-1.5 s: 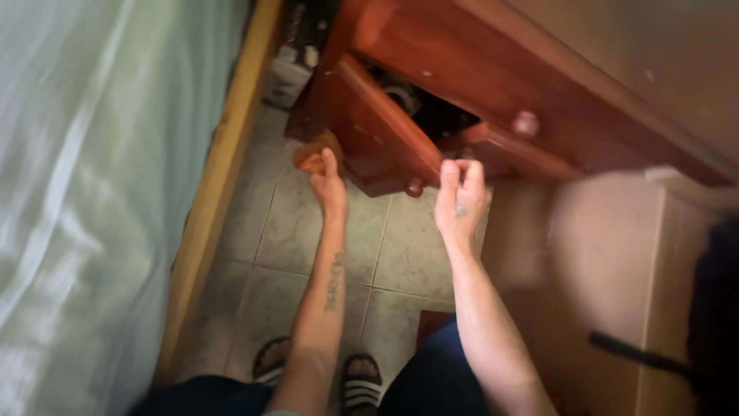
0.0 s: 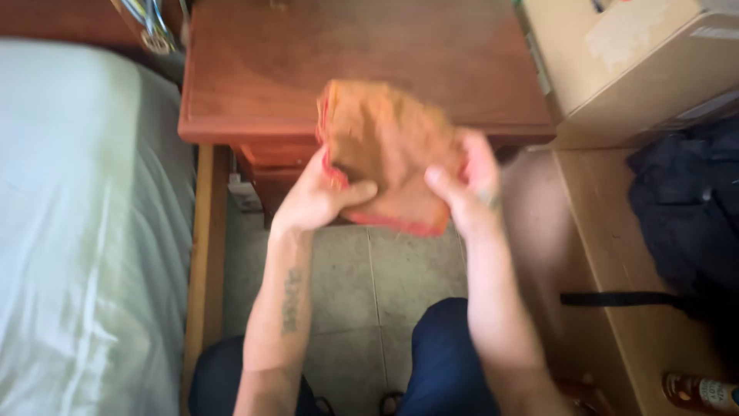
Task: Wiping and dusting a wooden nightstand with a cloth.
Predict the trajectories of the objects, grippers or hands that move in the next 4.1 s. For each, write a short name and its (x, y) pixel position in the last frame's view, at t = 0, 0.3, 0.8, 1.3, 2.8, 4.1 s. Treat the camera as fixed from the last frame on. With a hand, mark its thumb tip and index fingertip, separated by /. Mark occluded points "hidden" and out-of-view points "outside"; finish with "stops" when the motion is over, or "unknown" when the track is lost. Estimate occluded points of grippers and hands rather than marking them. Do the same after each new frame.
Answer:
orange dusting cloth: (389, 156) (415, 95) (478, 68) (263, 72) (378, 113) (250, 107)
left hand: (371, 191)/(365, 141) (267, 86)/(234, 27) (214, 129)/(178, 84) (215, 133)/(151, 88) (179, 153)/(158, 121) (189, 148)/(169, 119)
right hand: (417, 167)/(442, 133) (431, 58)/(438, 27) (449, 53)/(463, 33) (235, 67)/(234, 28) (347, 103)/(359, 68) (209, 114)/(220, 67)

